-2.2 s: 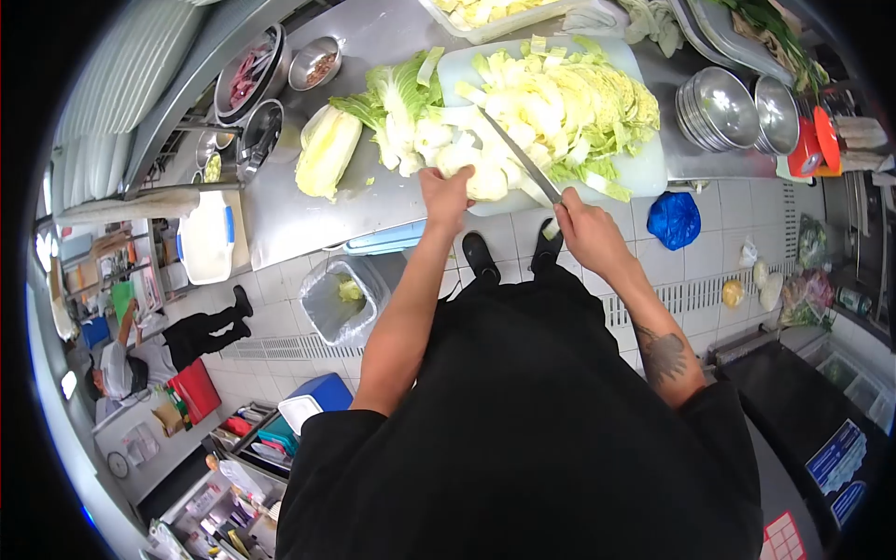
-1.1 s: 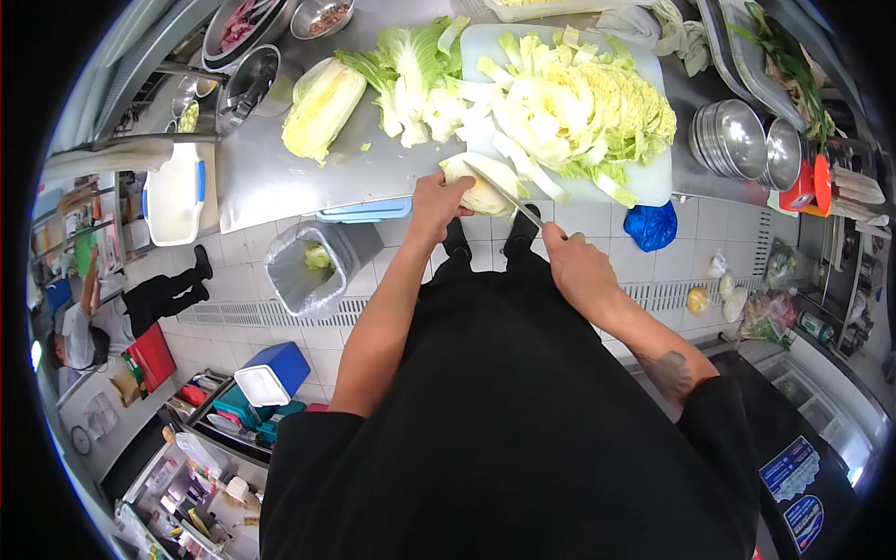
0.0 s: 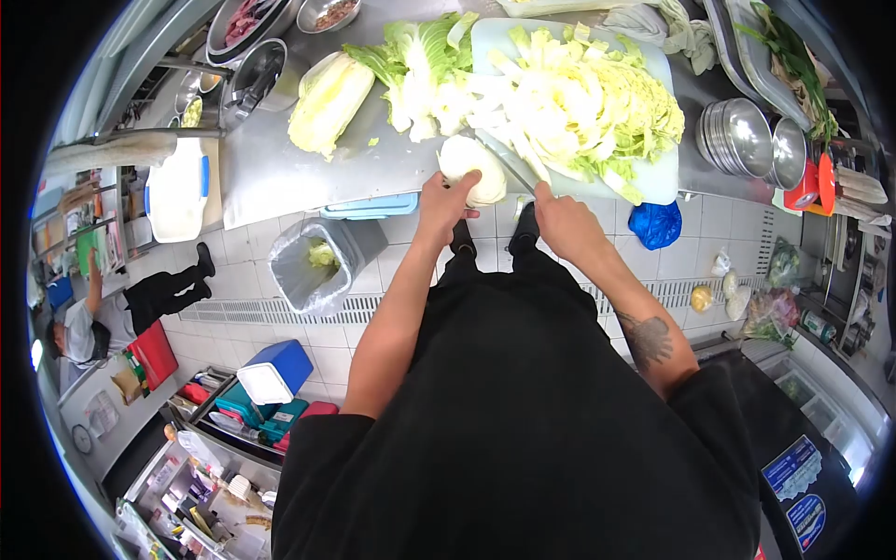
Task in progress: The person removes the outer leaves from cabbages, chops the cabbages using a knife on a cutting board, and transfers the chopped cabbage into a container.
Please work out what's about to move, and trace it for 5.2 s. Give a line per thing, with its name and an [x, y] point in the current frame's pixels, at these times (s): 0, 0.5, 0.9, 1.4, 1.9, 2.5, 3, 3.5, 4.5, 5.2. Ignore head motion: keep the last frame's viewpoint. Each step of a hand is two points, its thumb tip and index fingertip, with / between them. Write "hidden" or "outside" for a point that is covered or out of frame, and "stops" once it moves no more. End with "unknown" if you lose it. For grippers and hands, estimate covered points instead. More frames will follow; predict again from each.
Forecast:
orange-handled kitchen knife: [517, 169] [519, 195] [510, 164] [521, 159] [574, 123] [384, 96] [378, 101] stops
white cabbage stem end: [472, 169] [479, 167] [484, 166] [434, 194] [276, 287] hidden hidden hidden hidden hidden
left hand: [479, 175]/[469, 177] [486, 163]/[482, 175] [490, 167]/[493, 173] [426, 193]/[432, 187] [266, 283]/[276, 281] [344, 303]/[346, 300] [368, 274]/[359, 266] [597, 156]/[596, 67] [611, 114]/[621, 70] outside
right hand: [544, 210]/[548, 201] [550, 235]/[556, 228] [533, 207]/[533, 199] [546, 187]/[557, 188] [588, 167]/[603, 176] [372, 120]/[388, 98] [427, 173]/[432, 164] [650, 88]/[664, 79] [636, 99]/[652, 74] outside

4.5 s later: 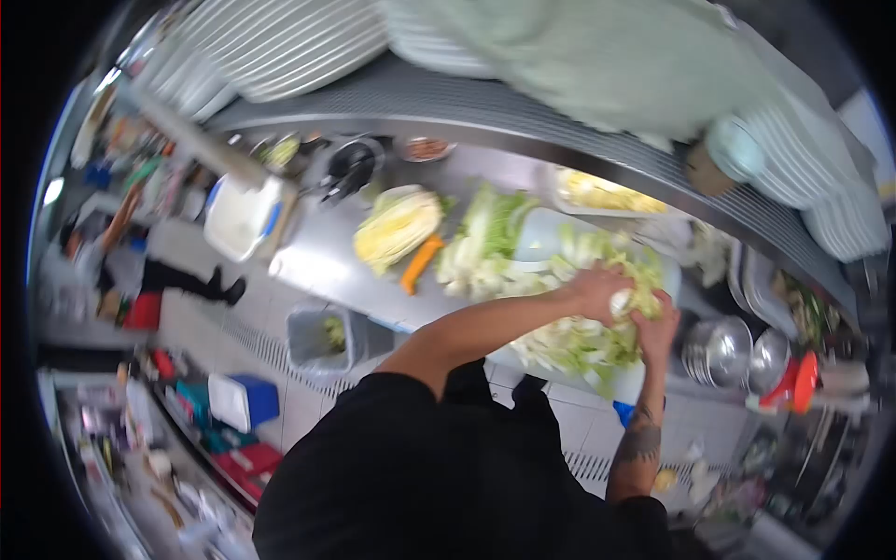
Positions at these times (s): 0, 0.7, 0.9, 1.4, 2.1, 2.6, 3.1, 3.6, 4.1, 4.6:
small cabbage scrap: hidden hidden hidden hidden [522, 366] [524, 398] [690, 413] hidden hidden hidden
left hand: [608, 326]/[630, 288] [621, 182]/[623, 154] [614, 183]/[621, 145] [627, 164]/[629, 159] [627, 165]/[636, 149] [611, 162]/[618, 141] [632, 160]/[633, 148] [550, 179]/[551, 169] [529, 212]/[528, 198] [510, 150]/[510, 146]
right hand: [634, 315]/[656, 294] [667, 193]/[680, 174] [665, 185]/[675, 173] [657, 402]/[660, 390] [517, 372]/[521, 376] [518, 394]/[520, 396] [649, 431]/[651, 437] [641, 206]/[642, 202] [661, 267]/[665, 266] [674, 222]/[676, 220]

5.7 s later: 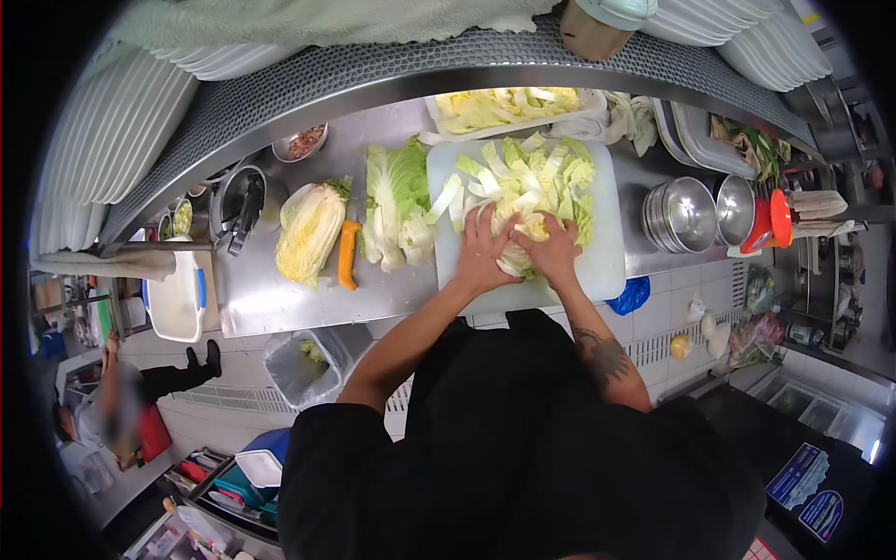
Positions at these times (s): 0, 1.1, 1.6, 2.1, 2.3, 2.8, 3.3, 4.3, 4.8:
large pile of chopped cabbage: [524, 207] [521, 139] [529, 114] [519, 101] [514, 93] stops
handful of cabbage strips: hidden [492, 212] [492, 212] [492, 212] [492, 212] [492, 212] [511, 221] [523, 229] [523, 225]
left hand: [523, 278]/[520, 217] [488, 80]/[474, 48] [516, 98]/[531, 72] [511, 95]/[516, 68] [509, 110]/[510, 80] [474, 98]/[463, 62] [517, 278]/[520, 215] [430, 145]/[429, 133] [482, 234]/[479, 209]
right hand: [510, 237]/[542, 214] [540, 55]/[543, 40] [559, 163]/[580, 141] [522, 206]/[522, 184] [555, 179]/[559, 157] [551, 83]/[552, 72] [536, 208]/[552, 181] [518, 171]/[517, 155] [548, 191]/[541, 171]

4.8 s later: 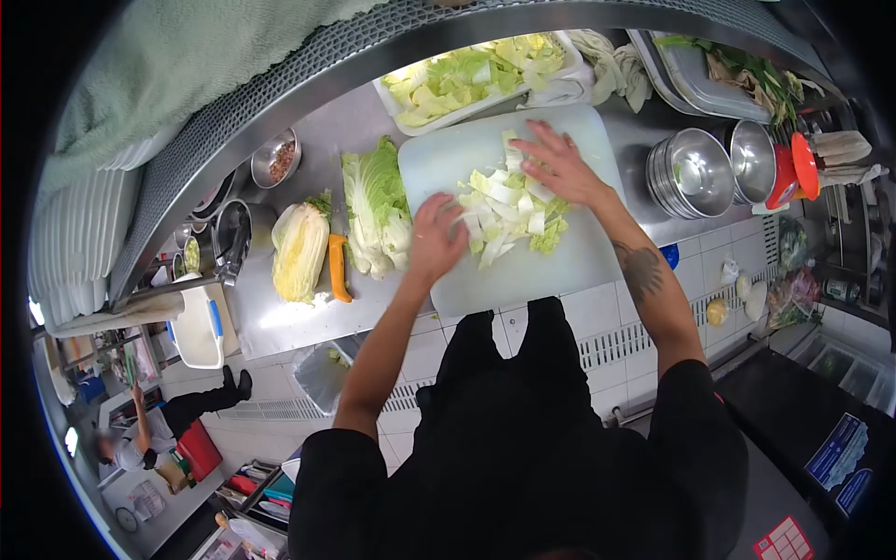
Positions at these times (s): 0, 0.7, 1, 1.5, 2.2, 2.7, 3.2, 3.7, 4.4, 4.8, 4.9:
orange-handled kitchen knife: [336, 246] [336, 246] [336, 246] [336, 246] [336, 246] [336, 246] [327, 232] [338, 239] [578, 194] [568, 189] [568, 189]
pale napa cabbage head: [300, 251] [300, 251] [300, 251] [300, 251] [300, 251] [297, 247] [297, 255] [288, 317] [479, 267] [481, 328] [462, 343]
handful of cabbage strips: [510, 210] [487, 213] [454, 93] hidden hidden hidden hidden hidden hidden hidden hidden
blemished outer cabbage leaf: hidden hidden hidden hidden hidden hidden hidden hidden [515, 251] [523, 294] [512, 276]
left hand: [464, 228]/[456, 202] [503, 212]/[489, 184] [461, 96]/[448, 66] [437, 74]/[422, 62] [366, 336]/[364, 328] [310, 292]/[273, 263] [316, 279]/[271, 243] [310, 333]/[247, 326] [419, 285]/[459, 223] [421, 334]/[457, 275] [400, 351]/[436, 298]
right hand: [526, 170]/[516, 148] [511, 198]/[493, 190] [487, 76]/[464, 72] [557, 197]/[572, 178] [516, 220]/[507, 208] [477, 34]/[489, 19] [325, 284]/[330, 253] [347, 274]/[351, 249] [605, 242]/[610, 215] [495, 282]/[471, 247] [456, 300]/[424, 275]

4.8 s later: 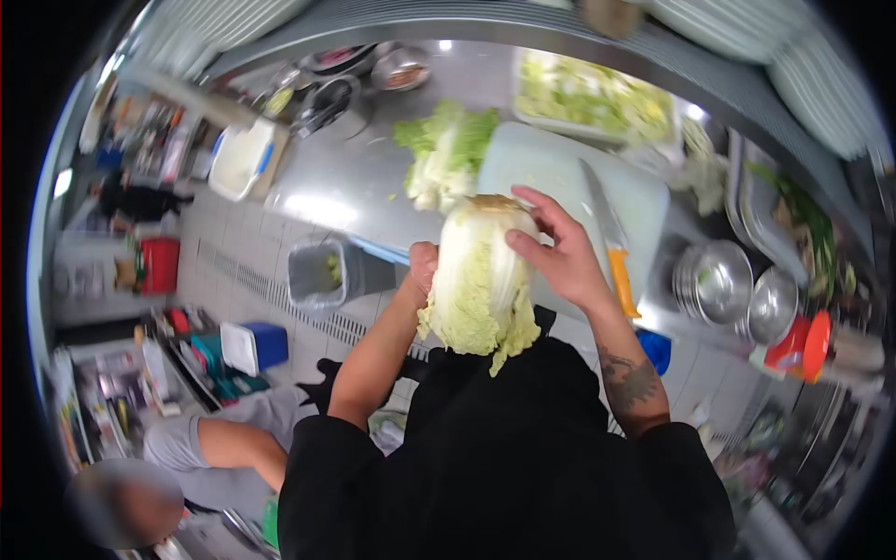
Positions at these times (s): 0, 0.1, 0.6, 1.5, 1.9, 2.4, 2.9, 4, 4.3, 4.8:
orange-handled kitchen knife: [612, 238] [612, 238] [612, 238] [612, 238] [612, 238] [614, 235] [591, 276] [625, 282] [632, 300] [588, 270]
pale napa cabbage head: [480, 279] [460, 283] [313, 303] [264, 325] [375, 243] [513, 240] [529, 231] [510, 241] stops
blemished outer cabbage leaf: [521, 308] [521, 288] [450, 259] [332, 270] [332, 270] hidden hidden hidden hidden hidden
left hand: [433, 253]/[488, 231] [407, 257]/[461, 238] [267, 291]/[303, 260] [233, 324]/[246, 313] [342, 222]/[364, 211] [485, 235]/[484, 221] [532, 262]/[553, 226] [582, 206]/[570, 170] [610, 232]/[594, 203] [591, 234]/[593, 208]
right hand: [518, 234]/[517, 201] [481, 234]/[470, 202] [297, 259]/[288, 247] [249, 266]/[246, 258] [494, 224]/[501, 220] [610, 277]/[630, 263] [583, 315]/[596, 311] [621, 303]/[620, 301] [626, 314]/[641, 297] [577, 286]/[586, 263]

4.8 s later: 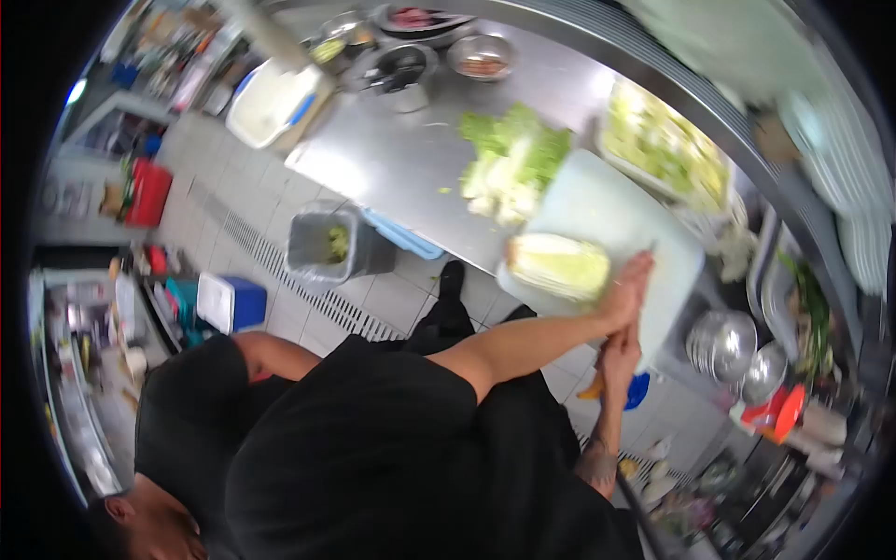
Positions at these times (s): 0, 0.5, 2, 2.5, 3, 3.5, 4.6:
orange-handled kitchen knife: [630, 315] [335, 214] [603, 265] [594, 282] [597, 292] [587, 287] [600, 285]
yellow cabbage tip trimmings: [638, 287] [293, 216] hidden hidden hidden hidden hidden
small pile of yellow cabbage slices: hidden hidden hidden [636, 261] [636, 261] [636, 261] [629, 284]
left hand: [641, 283]/[649, 259] [292, 194]/[282, 189] [581, 283]/[596, 266] [583, 283]/[597, 267] [565, 284]/[584, 265] [565, 285]/[584, 266] [544, 278]/[561, 263]
right hand: [620, 328]/[630, 308] [379, 249]/[369, 220] [599, 305]/[603, 302] [582, 320]/[589, 321] [586, 340]/[593, 336] [574, 330]/[582, 324] [586, 310]/[592, 312]

